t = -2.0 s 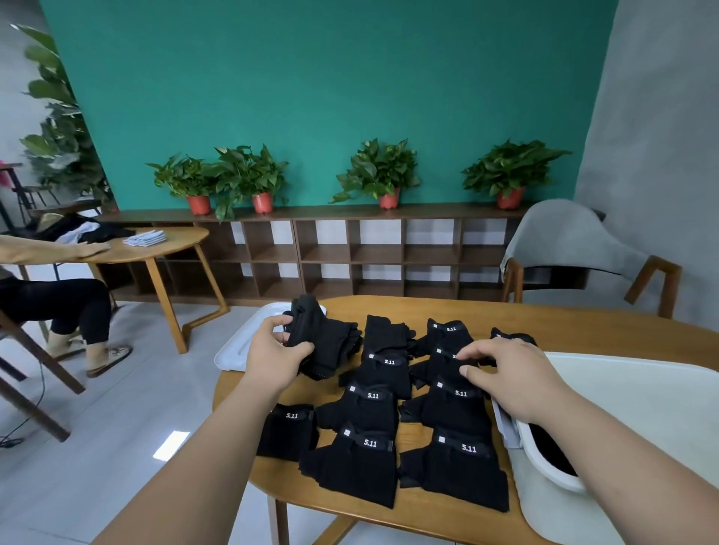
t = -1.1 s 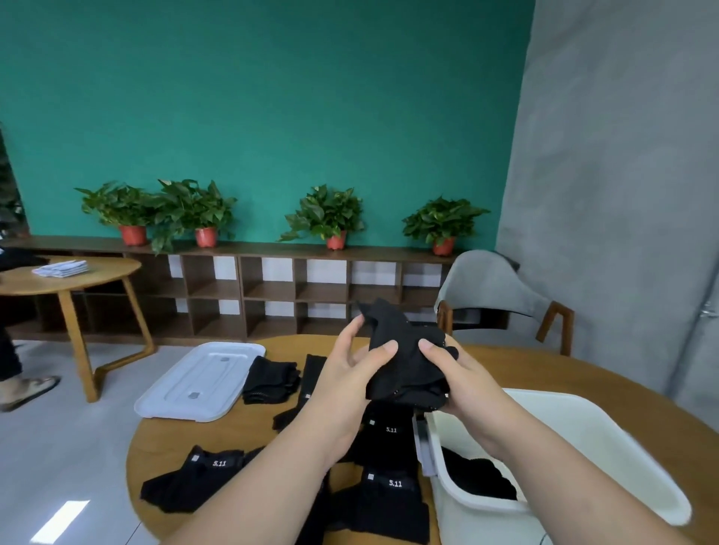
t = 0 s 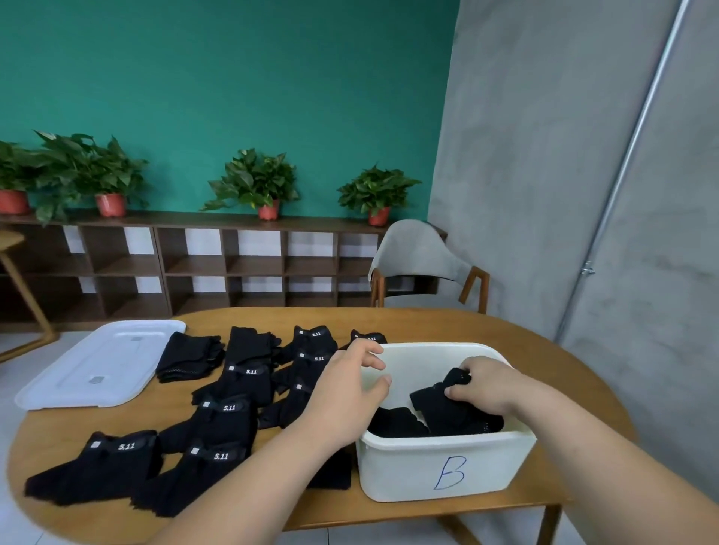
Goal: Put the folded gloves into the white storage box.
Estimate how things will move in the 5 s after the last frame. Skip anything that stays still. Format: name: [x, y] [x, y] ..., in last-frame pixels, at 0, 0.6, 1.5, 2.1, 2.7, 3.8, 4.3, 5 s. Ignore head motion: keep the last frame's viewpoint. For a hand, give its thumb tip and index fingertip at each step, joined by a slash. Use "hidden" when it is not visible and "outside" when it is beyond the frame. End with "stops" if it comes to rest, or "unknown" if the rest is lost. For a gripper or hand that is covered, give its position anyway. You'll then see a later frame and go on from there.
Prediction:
folded black gloves: [455, 407] [440, 418] [418, 419] stops
folded black gloves: [189, 356] [189, 356] [189, 356] [189, 356] [200, 349] [228, 281] [337, 290] [419, 375]
left hand: [385, 374]/[382, 347] [380, 376]/[378, 349] [272, 354]/[269, 337] [193, 356]/[178, 337] [196, 363]/[189, 351] [218, 289]/[225, 263] [319, 295]/[323, 259] [359, 356]/[366, 332]
right hand: [446, 392]/[460, 391] [461, 428]/[453, 404] [311, 350]/[313, 328] [308, 358]/[308, 335] [306, 359]/[306, 342] [305, 343]/[311, 314] [343, 285]/[338, 278] [422, 362]/[417, 349]

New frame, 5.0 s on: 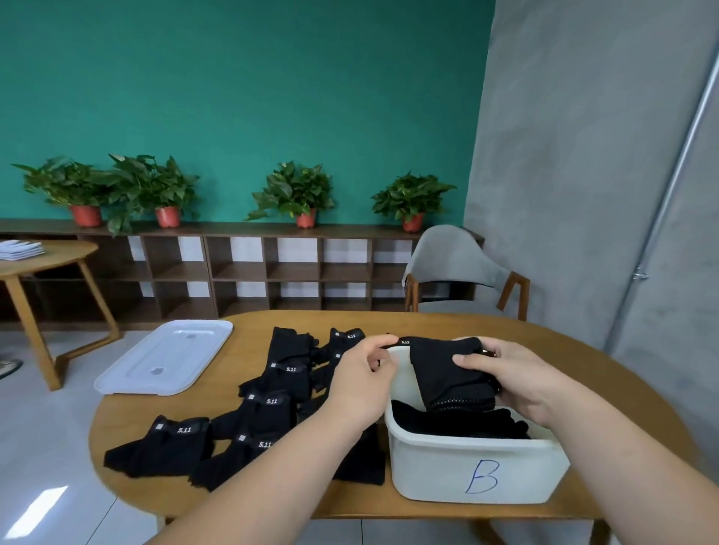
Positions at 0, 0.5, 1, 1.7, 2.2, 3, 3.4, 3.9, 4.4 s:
folded black gloves: [452, 374] [429, 412] stops
folded black gloves: [292, 344] [292, 344] [292, 344] [292, 344] [296, 342] [290, 309] [322, 304] [377, 311] [435, 325]
left hand: [392, 355]/[399, 332] [386, 376]/[391, 350] [382, 374]/[383, 347] [293, 347]/[288, 333] [290, 353]/[284, 334] [281, 323]/[282, 298] [314, 320]/[313, 292] [371, 326]/[367, 293] [419, 332]/[416, 296]
right hand: [455, 363]/[450, 350] [433, 407]/[429, 381] [421, 385]/[417, 362] [371, 338]/[374, 336] [375, 339]/[371, 342] [375, 342]/[372, 355] [371, 329]/[377, 325] [379, 302]/[380, 294] [441, 313]/[432, 309]

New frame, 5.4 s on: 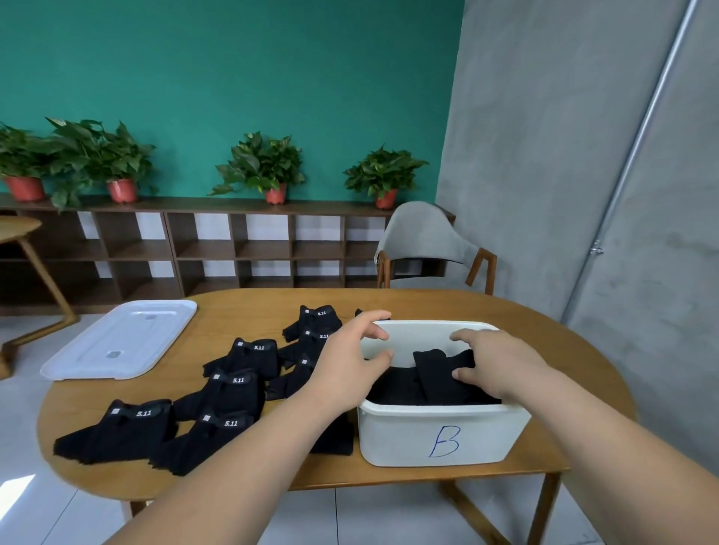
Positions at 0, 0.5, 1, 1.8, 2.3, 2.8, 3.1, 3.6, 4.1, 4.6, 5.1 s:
folded black gloves with 5.11 logo: [119, 432] [119, 432] [119, 432] [119, 432] [117, 438] [131, 376] [198, 351] [299, 321] [395, 319] [388, 353] [385, 369]
left hand: [386, 351]/[388, 314] [379, 343]/[382, 315] [333, 342]/[335, 316] [142, 426]/[138, 396] [125, 432]/[129, 406] [164, 368]/[155, 341] [239, 341]/[231, 315] [303, 306]/[292, 287] [363, 318]/[357, 286] [359, 346]/[358, 322] [357, 347]/[360, 325]
right hand: [454, 369]/[452, 333] [450, 384]/[446, 360] [363, 339]/[364, 310] [300, 372]/[300, 341] [300, 373]/[300, 344] [273, 371]/[272, 334] [235, 334]/[243, 321] [324, 301]/[322, 292] [415, 318]/[405, 300] [406, 350]/[405, 338] [391, 358]/[390, 350]

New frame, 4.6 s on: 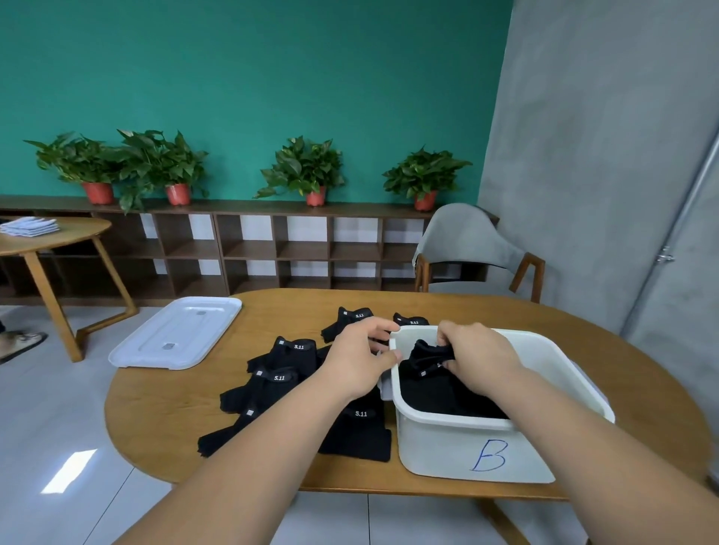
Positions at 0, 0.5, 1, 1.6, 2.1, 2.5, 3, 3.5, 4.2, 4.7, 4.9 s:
folded black gloves with 5.11 logo: [431, 362] [428, 378] [438, 380] stops
folded black gloves with 5.11 logo: [228, 433] [228, 433] [228, 433] [228, 433] [228, 433] [222, 451] [300, 372] [387, 344] [519, 339] [500, 361] [497, 362]
left hand: [399, 352]/[399, 327] [398, 352]/[401, 330] [393, 350]/[388, 327] [278, 404]/[280, 381] [258, 449]/[262, 415] [246, 426]/[250, 403] [320, 354]/[317, 326] [370, 316]/[367, 304] [434, 349]/[436, 321] [440, 365]/[443, 338] [440, 366]/[443, 340]
right hand: [448, 359]/[447, 345] [431, 365]/[430, 357] [413, 344]/[402, 326] [368, 371]/[359, 357] [366, 374]/[358, 360] [362, 376]/[353, 353] [332, 331]/[337, 320] [407, 324]/[406, 306] [529, 335]/[517, 316] [504, 364]/[500, 349] [505, 360]/[497, 346]

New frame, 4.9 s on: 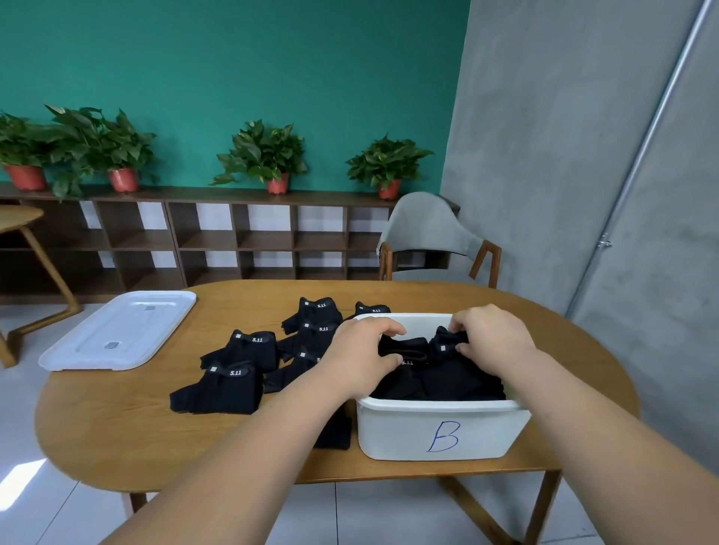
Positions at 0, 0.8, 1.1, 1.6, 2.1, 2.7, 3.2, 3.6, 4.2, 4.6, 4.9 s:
folded black gloves with 5.11 logo: [220, 388] [220, 388] [220, 388] [220, 388] [211, 407] [219, 359] [322, 334] [409, 354] [396, 375] [379, 379] [368, 385]
left hand: [398, 352]/[400, 326] [326, 332]/[326, 315] [281, 356]/[283, 335] [212, 396]/[222, 373] [212, 418]/[218, 387] [224, 361]/[232, 334] [323, 323]/[320, 291] [346, 336]/[351, 317] [352, 353]/[360, 332] [337, 361]/[343, 335] [298, 396]/[305, 372]
right hand: [460, 344]/[453, 330] [350, 330]/[343, 317] [319, 347]/[317, 329] [317, 351]/[318, 344] [318, 351]/[317, 345] [304, 336]/[307, 314] [356, 312]/[349, 295] [429, 336]/[422, 327] [402, 392]/[404, 389] [389, 362]/[386, 364] [349, 359]/[339, 347]

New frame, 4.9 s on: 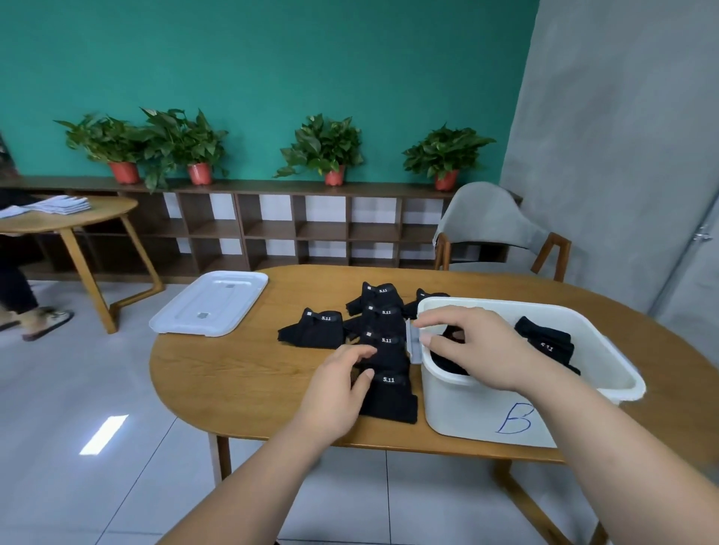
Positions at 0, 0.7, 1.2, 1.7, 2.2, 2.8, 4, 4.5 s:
folded black gloves with 5.11 logo: [388, 398] [377, 403] [383, 319] [469, 306] [568, 334] [563, 365] [582, 379] [582, 379]
left hand: [369, 369]/[375, 348] [359, 394]/[368, 377] [362, 324]/[364, 301] [454, 324]/[450, 283] [487, 359]/[493, 354] [482, 357]/[490, 357] [369, 341]/[374, 329] [321, 341]/[309, 322]
right hand: [423, 335]/[413, 324] [414, 353]/[405, 343] [430, 306]/[413, 301] [485, 301]/[476, 285] [584, 331]/[568, 304] [578, 379]/[551, 357] [406, 324]/[396, 312] [388, 333]/[385, 319]

